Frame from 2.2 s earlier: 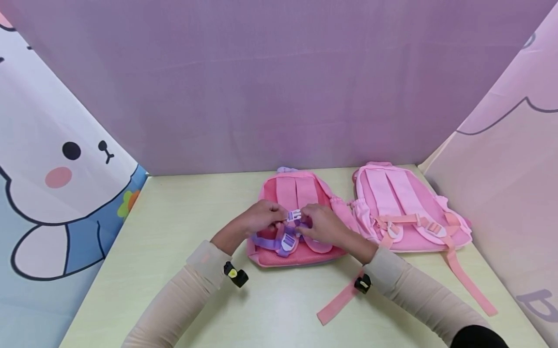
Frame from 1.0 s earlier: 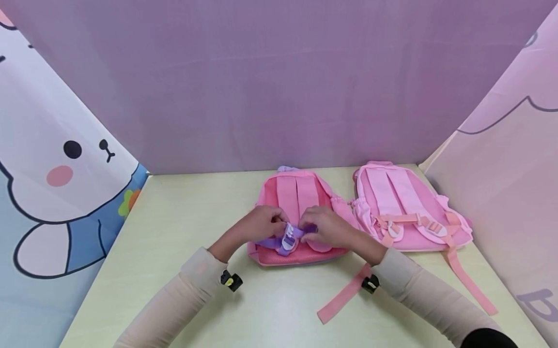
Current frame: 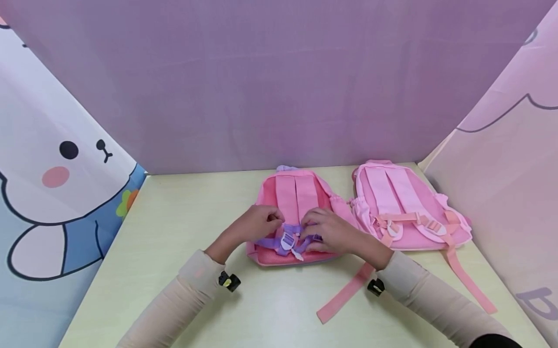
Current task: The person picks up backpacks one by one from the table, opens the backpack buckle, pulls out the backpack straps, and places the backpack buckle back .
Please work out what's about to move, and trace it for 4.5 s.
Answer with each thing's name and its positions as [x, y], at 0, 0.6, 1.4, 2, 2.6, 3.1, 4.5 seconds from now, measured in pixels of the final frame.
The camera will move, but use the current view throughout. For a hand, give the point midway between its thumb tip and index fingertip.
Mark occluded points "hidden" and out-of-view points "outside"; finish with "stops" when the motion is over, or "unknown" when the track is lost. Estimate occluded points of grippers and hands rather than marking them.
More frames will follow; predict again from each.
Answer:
coral pink backpack with purple straps: [298, 217] [298, 218] [299, 218] [298, 219] [288, 220] [274, 220] [218, 227]
left hand: [280, 224] [265, 207] [255, 210] [256, 213] [246, 212] [234, 213] [179, 220]
right hand: [302, 246] [306, 219] [330, 197] [327, 201] [318, 204] [305, 206] [255, 213]

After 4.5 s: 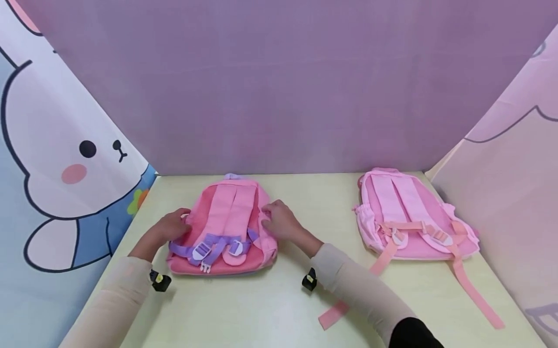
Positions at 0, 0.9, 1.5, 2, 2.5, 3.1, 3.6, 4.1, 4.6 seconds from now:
coral pink backpack with purple straps: [224, 227] [193, 229] [181, 229] stops
left hand: [187, 220] [154, 223] unknown
right hand: [261, 215] [230, 216] [219, 217] [222, 224] [234, 220] [278, 216] [319, 214] [370, 200] [415, 197]

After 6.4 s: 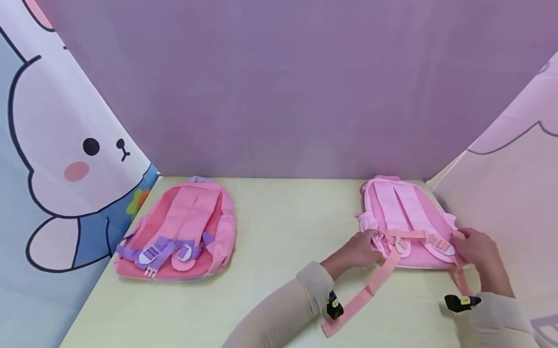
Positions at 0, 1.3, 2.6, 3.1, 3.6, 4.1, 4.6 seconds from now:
light pink backpack with salmon straps: [408, 223] [384, 224] [349, 223] [333, 223] [319, 224] [306, 224] [305, 224]
left hand: [382, 245] [352, 247] [313, 245] [297, 244] [282, 244] [268, 243] [265, 241]
right hand: [456, 233] [429, 233] [389, 234] [373, 235] [358, 238] [346, 239] [344, 233]

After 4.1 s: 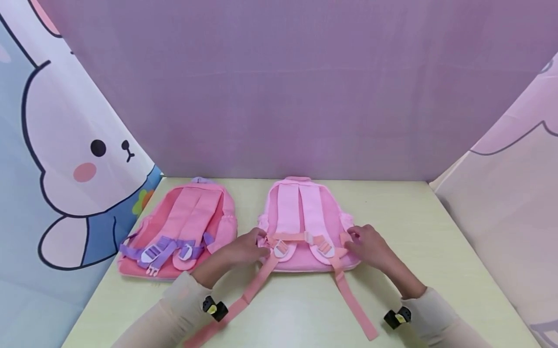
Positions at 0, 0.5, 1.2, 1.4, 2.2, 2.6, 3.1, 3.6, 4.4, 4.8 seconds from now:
left hand: [267, 244] [264, 242] [284, 233] [295, 235] [300, 236] [299, 234] [296, 237] [295, 238] stops
right hand: [345, 241] [343, 235] [319, 229] [312, 234] [305, 241] stops

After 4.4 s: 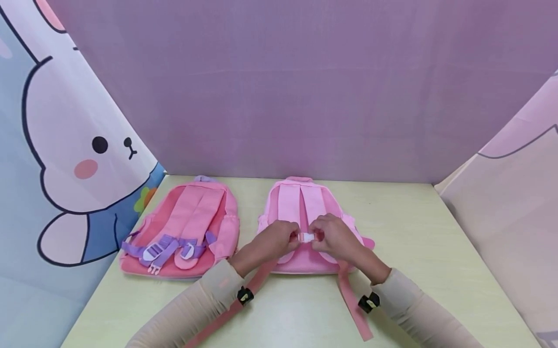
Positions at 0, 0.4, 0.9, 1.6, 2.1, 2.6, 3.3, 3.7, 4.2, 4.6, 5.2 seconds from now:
left hand: [297, 243] [298, 243] [297, 242] [294, 241] [293, 238] [293, 235] stops
right hand: [311, 239] [312, 239] [312, 239] [310, 240] [310, 241] [305, 234] [297, 233] stops

